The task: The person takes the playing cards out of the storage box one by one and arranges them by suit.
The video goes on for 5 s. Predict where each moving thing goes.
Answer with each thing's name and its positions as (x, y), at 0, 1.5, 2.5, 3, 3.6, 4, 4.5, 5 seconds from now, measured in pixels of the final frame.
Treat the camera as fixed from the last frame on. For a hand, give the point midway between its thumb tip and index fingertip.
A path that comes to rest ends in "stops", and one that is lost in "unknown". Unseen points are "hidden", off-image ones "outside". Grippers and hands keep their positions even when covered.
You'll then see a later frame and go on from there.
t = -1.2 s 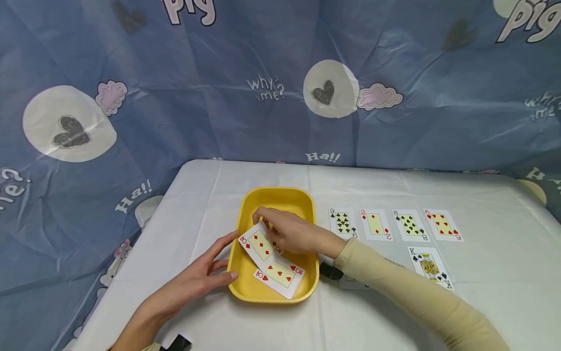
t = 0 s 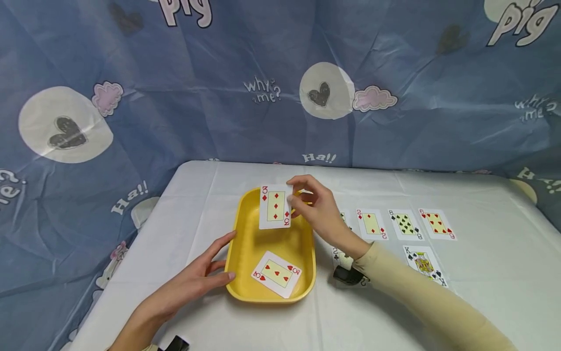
three of diamonds playing card: (275, 207) (383, 264) hidden hidden (386, 262) stops
three of hearts playing card: (277, 274) (277, 274) (277, 274) (277, 274) (272, 278) (263, 276) (262, 244) (266, 215)
right hand: (282, 192) (383, 251) (316, 241) (268, 250) (257, 261) (255, 267) (258, 228) (267, 200)

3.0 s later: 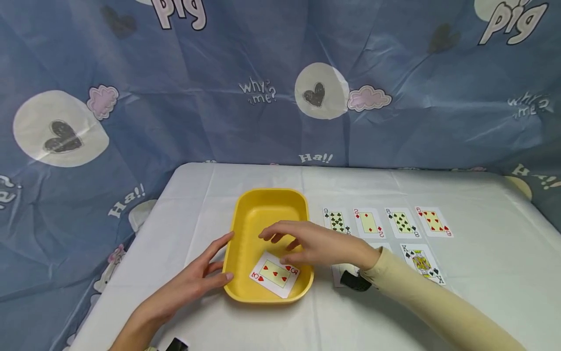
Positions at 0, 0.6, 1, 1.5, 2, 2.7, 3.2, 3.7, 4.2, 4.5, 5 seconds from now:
three of hearts playing card: (274, 275) (270, 279) (261, 277) (260, 245) (263, 215) (281, 209) (321, 210) (377, 204) (427, 220) (449, 235) (462, 261)
right hand: (265, 250) (255, 262) (253, 268) (255, 229) (264, 200) (284, 196) (323, 193) (378, 188) (427, 204) (446, 218) (454, 245)

